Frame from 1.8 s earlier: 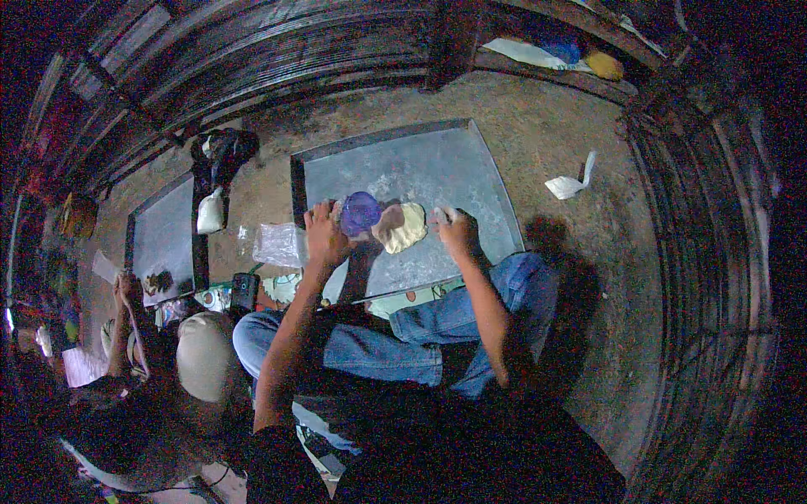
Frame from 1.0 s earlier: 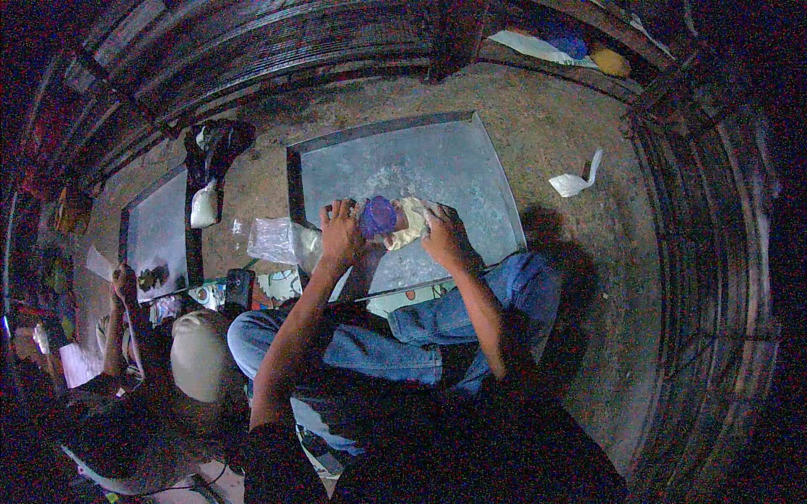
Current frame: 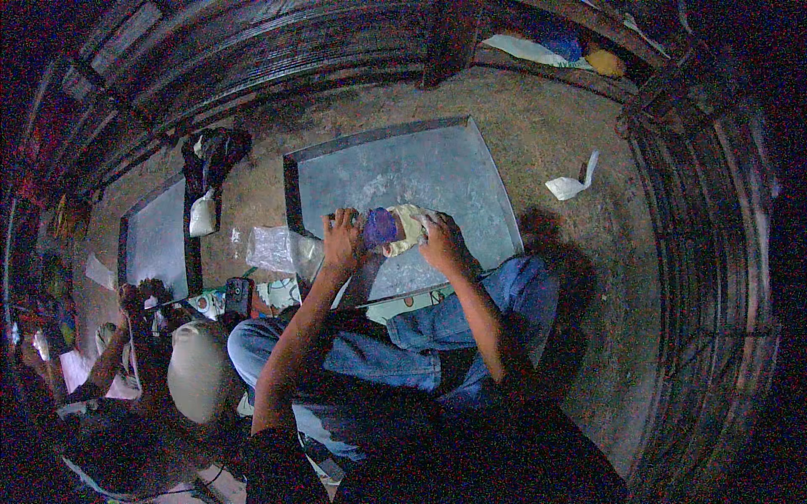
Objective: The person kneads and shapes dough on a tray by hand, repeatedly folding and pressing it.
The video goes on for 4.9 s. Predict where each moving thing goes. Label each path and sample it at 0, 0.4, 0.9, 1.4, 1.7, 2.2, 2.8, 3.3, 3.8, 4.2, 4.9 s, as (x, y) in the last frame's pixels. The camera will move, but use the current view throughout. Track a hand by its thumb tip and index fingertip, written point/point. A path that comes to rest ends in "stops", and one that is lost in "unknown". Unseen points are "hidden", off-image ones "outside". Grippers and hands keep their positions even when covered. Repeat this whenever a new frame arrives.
purple plastic cup: (378, 227) (378, 227) (302, 202) (226, 239) (219, 243) (233, 233) (221, 241) stops
left hand: (369, 250)/(361, 213) (371, 254)/(361, 214) (318, 222)/(296, 200) (239, 237)/(215, 246) (232, 240)/(209, 253) (218, 227)/(195, 234) (375, 248)/(372, 224) (384, 241)/(383, 223) (380, 241)/(376, 230) (385, 238)/(377, 229) (355, 234)/(340, 235)
right hand: (425, 235)/(420, 216) (425, 236)/(424, 215) (435, 226)/(434, 206) (428, 227)/(427, 206) (428, 229)/(426, 209) (442, 224)/(441, 210) (428, 213)/(421, 199) (425, 216)/(423, 208) (421, 223)/(425, 215) (424, 220)/(425, 215) (459, 206)/(458, 197)

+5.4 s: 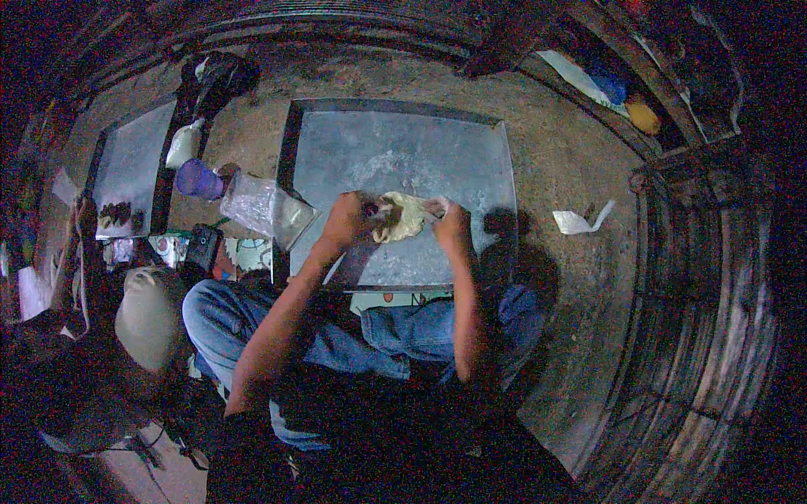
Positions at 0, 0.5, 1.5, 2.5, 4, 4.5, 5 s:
left hand: (385, 218)/(379, 207) (382, 218)/(381, 198) (380, 219)/(377, 203) (382, 224)/(391, 207) (384, 227)/(395, 210) (384, 232)/(391, 210) (394, 230)/(387, 197)
right hand: (433, 218)/(429, 206) (428, 220)/(431, 203) (418, 218)/(419, 209) (427, 210)/(417, 207) (431, 225)/(422, 211) (421, 228)/(422, 212) (414, 219)/(425, 202)

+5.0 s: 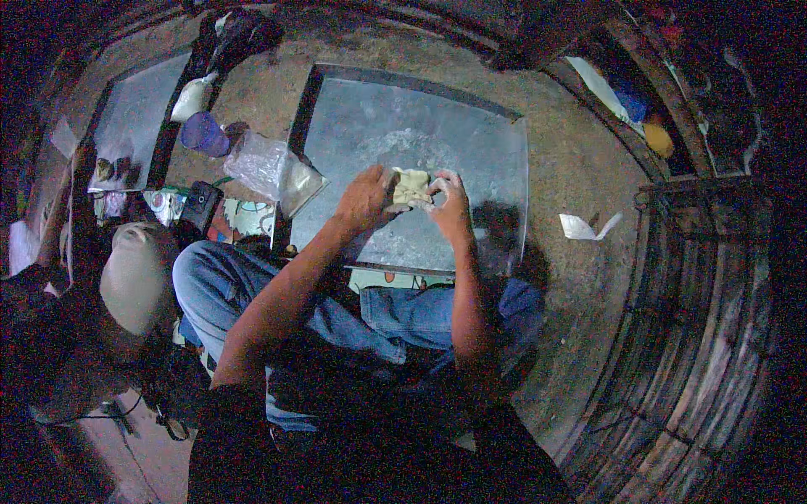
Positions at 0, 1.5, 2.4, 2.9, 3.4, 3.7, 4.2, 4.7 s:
pale lump of dough: (409, 188) (417, 171) (404, 187) (415, 192) (413, 187) stops
left hand: (400, 210)/(396, 175) (404, 176)/(399, 153) (392, 194)/(402, 176) (380, 192)/(396, 176) (391, 178)/(402, 173) (382, 187)/(393, 182) (368, 175)/(379, 161) (388, 189)/(396, 166)
right hand: (420, 202)/(434, 186) (424, 187)/(425, 171) (415, 197)/(415, 185) (450, 197)/(441, 189) (446, 182)/(433, 178) (443, 193)/(440, 186) (449, 195)/(453, 181) (438, 198)/(446, 172)

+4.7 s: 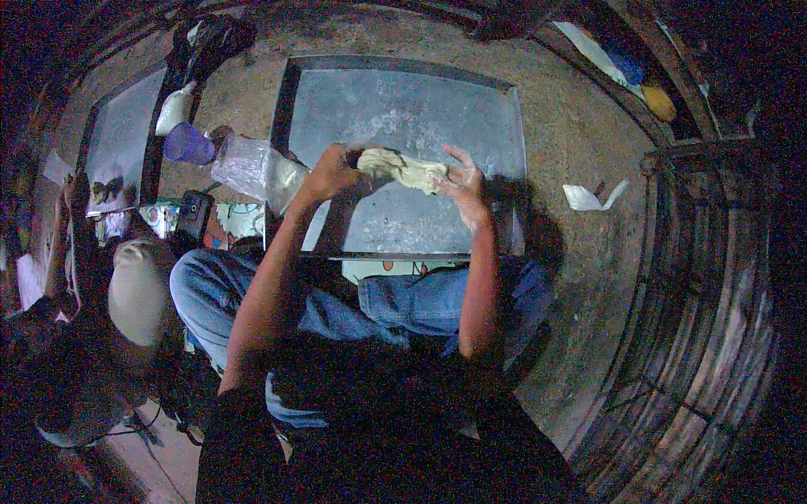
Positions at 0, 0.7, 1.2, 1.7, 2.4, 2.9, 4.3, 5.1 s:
pale lump of dough: (402, 169) (402, 171) (395, 184) (411, 178) (389, 161) (399, 176) stops
left hand: (378, 176)/(384, 151) (399, 172)/(395, 171) (378, 177)/(385, 163) (403, 203)/(410, 160) (367, 167)/(375, 149) (382, 177)/(385, 143) (397, 202)/(403, 164) (385, 176)/(392, 164)
right hand: (432, 180)/(439, 153) (417, 183)/(421, 160) (397, 190)/(399, 162) (423, 176)/(424, 166) (406, 185)/(413, 138) (406, 168)/(395, 161) (420, 196)/(415, 169) (418, 182)/(423, 161)

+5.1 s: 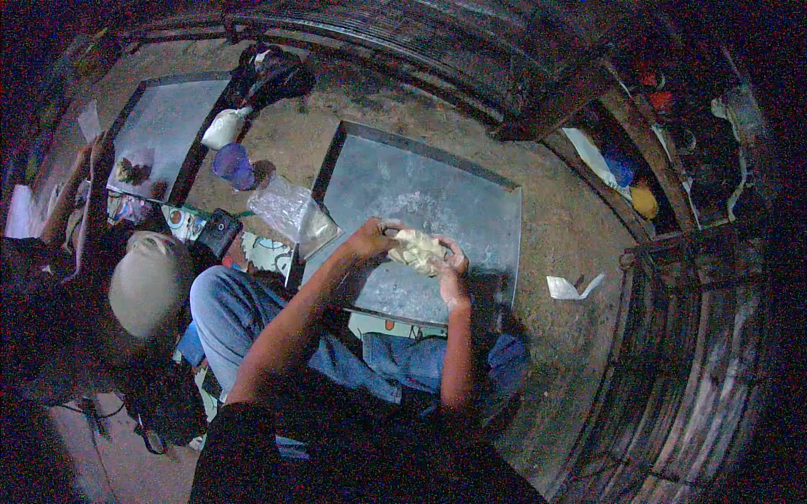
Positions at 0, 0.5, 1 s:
left hand: (405, 246)/(412, 237) (407, 244)/(414, 229) (414, 266)/(414, 244)

